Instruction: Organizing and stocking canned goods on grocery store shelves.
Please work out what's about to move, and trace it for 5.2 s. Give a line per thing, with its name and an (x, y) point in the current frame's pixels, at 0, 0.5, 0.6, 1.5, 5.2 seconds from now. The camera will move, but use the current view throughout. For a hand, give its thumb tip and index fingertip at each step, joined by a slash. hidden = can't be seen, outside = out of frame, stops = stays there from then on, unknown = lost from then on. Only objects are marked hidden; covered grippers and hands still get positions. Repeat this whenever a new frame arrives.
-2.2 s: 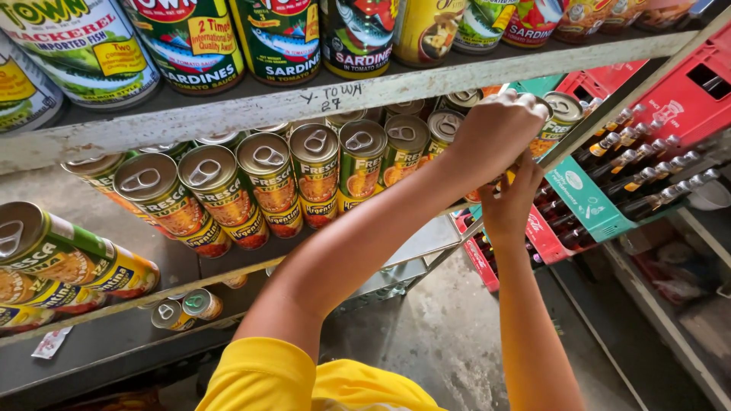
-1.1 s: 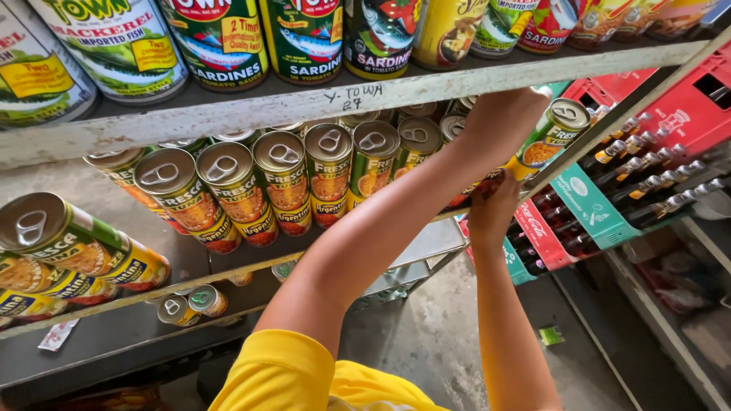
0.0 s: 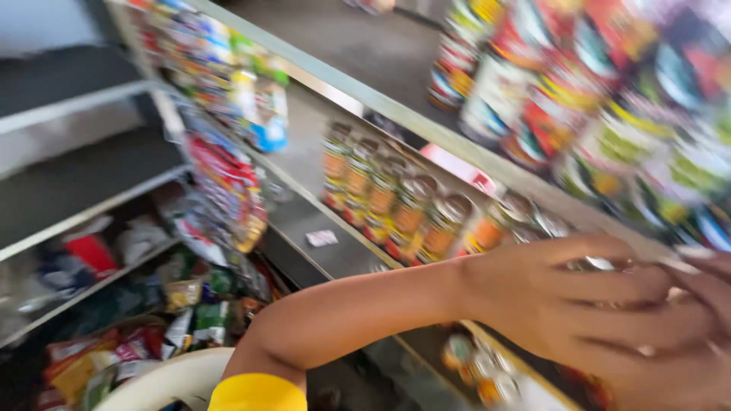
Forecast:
green Fresca tuna can stacked on yellow can: hidden outside outside outside (462, 239)
left hand: (635, 330)/(656, 338) outside outside outside unknown
right hand: (629, 289)/(688, 269) (260, 19)/outside outside outside (435, 277)/(464, 258)

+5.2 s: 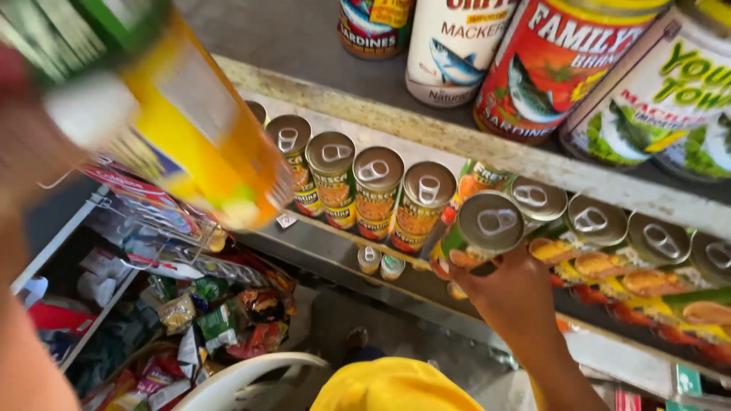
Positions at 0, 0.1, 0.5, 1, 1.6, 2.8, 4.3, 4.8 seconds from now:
green Fresca tuna can stacked on yellow can: (474, 234) (475, 229) (462, 241) (466, 244) (442, 203) stops
green Fresca tuna can stacked on yellow can: hidden hidden (350, 238) (397, 245) (410, 258) (458, 303) (269, 236) (166, 177)
right hand: (447, 265)/(471, 234) (444, 256)/(472, 227) (434, 257)/(463, 235) (444, 261)/(495, 230) (443, 256)/(484, 240) (477, 336)/(484, 281) (342, 314)/(348, 310) (245, 206)/(174, 183)

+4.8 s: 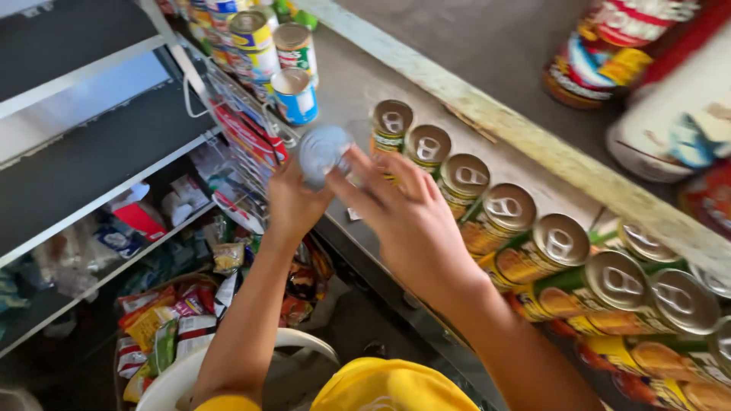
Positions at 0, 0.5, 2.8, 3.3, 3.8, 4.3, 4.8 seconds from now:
green Fresca tuna can stacked on yellow can: (320, 162) (337, 116) hidden (371, 113) stops
left hand: (339, 174)/(321, 144) (345, 151)/(335, 125) outside unknown
right hand: (385, 218)/(334, 176) (370, 153)/(328, 100) unknown

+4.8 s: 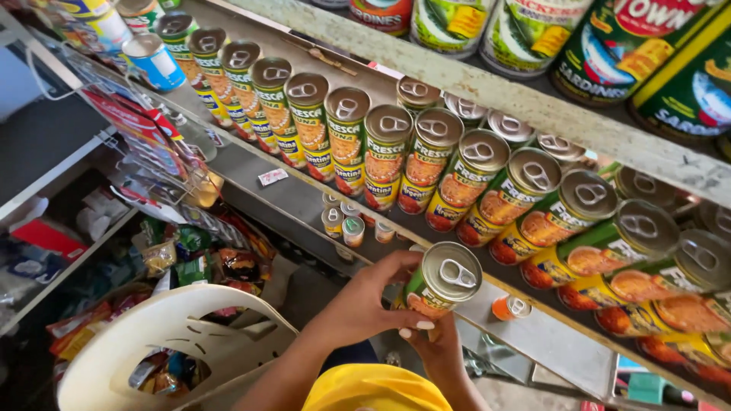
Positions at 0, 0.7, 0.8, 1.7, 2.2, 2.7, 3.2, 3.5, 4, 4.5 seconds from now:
green Fresca tuna can stacked on yellow can: (434, 291) (441, 247) (443, 240) (519, 259) (498, 243) (430, 228) (383, 252) (415, 254) (481, 271) (526, 267)
left hand: (427, 324)/(427, 261) (440, 276)/(430, 214) (450, 272)/(439, 217) (527, 296)/(512, 226) (494, 268)/(473, 210) (435, 257)/(404, 201) (393, 282)/(357, 239) (427, 286)/(392, 237) (497, 305)/(462, 249) (547, 302)/(512, 241)
right hand: (405, 331)/(422, 295) (421, 297)/(448, 260) (427, 295)/(459, 260) (492, 287)/(522, 257) (469, 262)/(496, 232) (409, 258)/(426, 223) (381, 284)/(391, 249) (407, 285)/(422, 248) (465, 299)/(490, 261) (498, 290)/(534, 251)

